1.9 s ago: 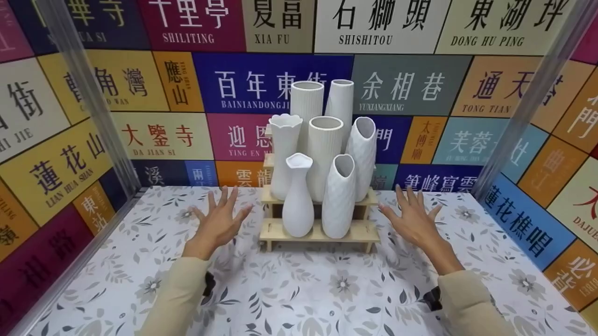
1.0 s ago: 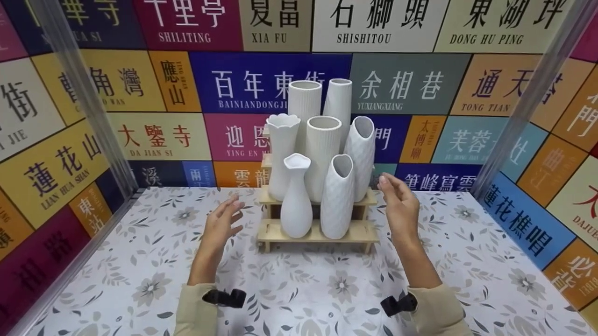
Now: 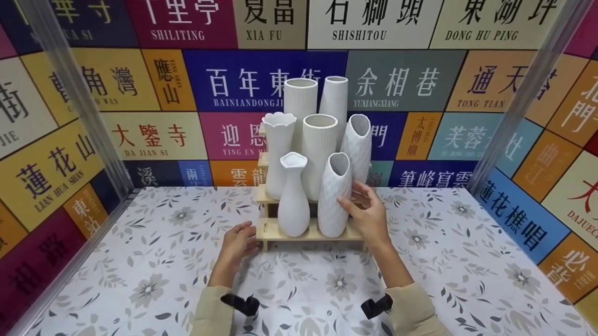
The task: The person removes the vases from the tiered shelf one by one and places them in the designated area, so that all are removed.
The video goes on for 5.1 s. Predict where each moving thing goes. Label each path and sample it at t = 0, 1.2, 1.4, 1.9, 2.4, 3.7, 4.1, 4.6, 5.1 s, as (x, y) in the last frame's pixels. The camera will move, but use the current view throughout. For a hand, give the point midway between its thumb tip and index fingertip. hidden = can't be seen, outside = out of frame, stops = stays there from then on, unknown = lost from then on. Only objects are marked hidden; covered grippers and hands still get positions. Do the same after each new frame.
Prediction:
small white diamond-textured vase: (335, 195) (335, 195) (335, 196) (343, 193) (371, 180) (410, 191) (421, 186) (430, 187) (442, 195)
right hand: (352, 186) (341, 199) (342, 199) (352, 195) (378, 185) (418, 193) (428, 188) (436, 188) (450, 196)

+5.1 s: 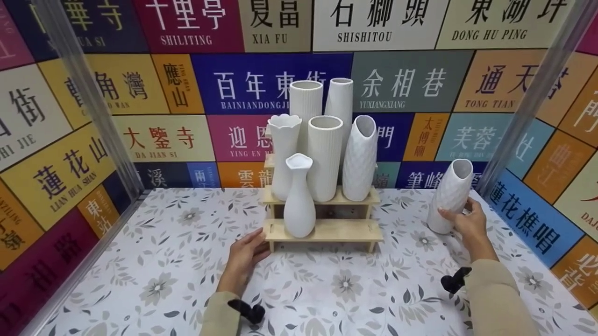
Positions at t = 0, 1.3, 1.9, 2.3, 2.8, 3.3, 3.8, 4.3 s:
right hand: (458, 197) (462, 200) (464, 189) (428, 176) (374, 176) (331, 192) (314, 203) (308, 206)

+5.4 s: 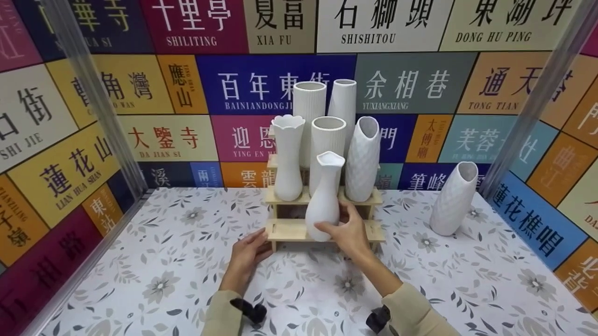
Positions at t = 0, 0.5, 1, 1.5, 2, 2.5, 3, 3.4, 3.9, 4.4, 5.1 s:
white bulbous narrow-necked vase: (324, 198) (361, 196) (402, 197) (421, 203) (425, 202) stops
right hand: (331, 207) (368, 206) (407, 205) (426, 209) (431, 209) (427, 211) (428, 212) (429, 211) (428, 209) (428, 210) (432, 205)

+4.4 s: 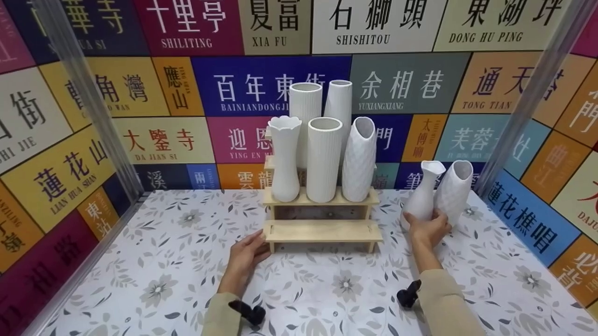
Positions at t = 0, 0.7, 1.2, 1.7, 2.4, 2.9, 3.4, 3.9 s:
large white diamond-textured vase: (359, 159) (359, 159) (359, 159) (359, 159) (359, 160) (358, 159) (360, 160) (380, 168)
right hand: (424, 209) (428, 204) (417, 176) (388, 165) (371, 164) (366, 165) (367, 166) (387, 175)

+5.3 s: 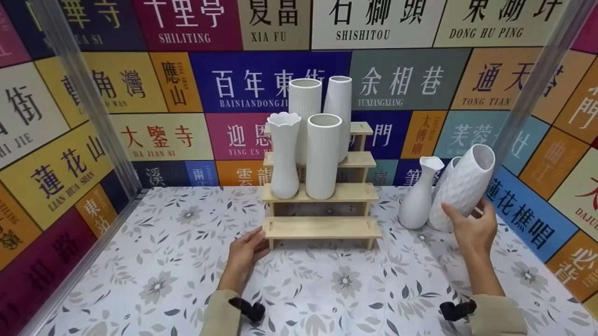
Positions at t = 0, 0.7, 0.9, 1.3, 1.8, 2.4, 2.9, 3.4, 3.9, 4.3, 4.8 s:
large white diamond-textured vase: (464, 188) (479, 202) (476, 207) (475, 212) (474, 212) (478, 213) stops
right hand: (468, 194) (484, 207) (483, 210) (481, 214) (481, 215) (483, 215) (489, 212) (489, 211) (490, 211) (489, 211) (510, 198)

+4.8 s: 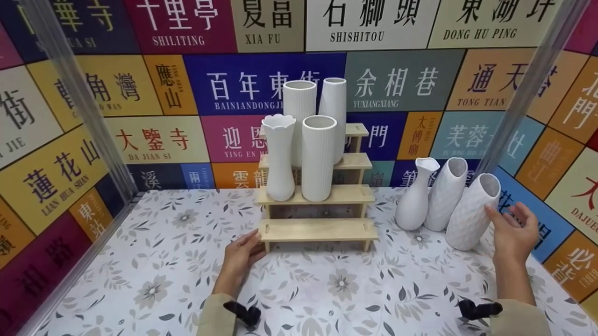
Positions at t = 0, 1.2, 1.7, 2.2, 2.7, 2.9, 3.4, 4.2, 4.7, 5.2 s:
white ribbed cylindrical vase: (318, 158) (318, 158) (318, 158) (318, 158) (318, 158) (318, 158) (318, 158) (319, 160) (336, 170) (368, 180)
right hand: (505, 198) (444, 175) (407, 172) (357, 165) (335, 160) (332, 158) (329, 159) (327, 162) (343, 174) (376, 184)

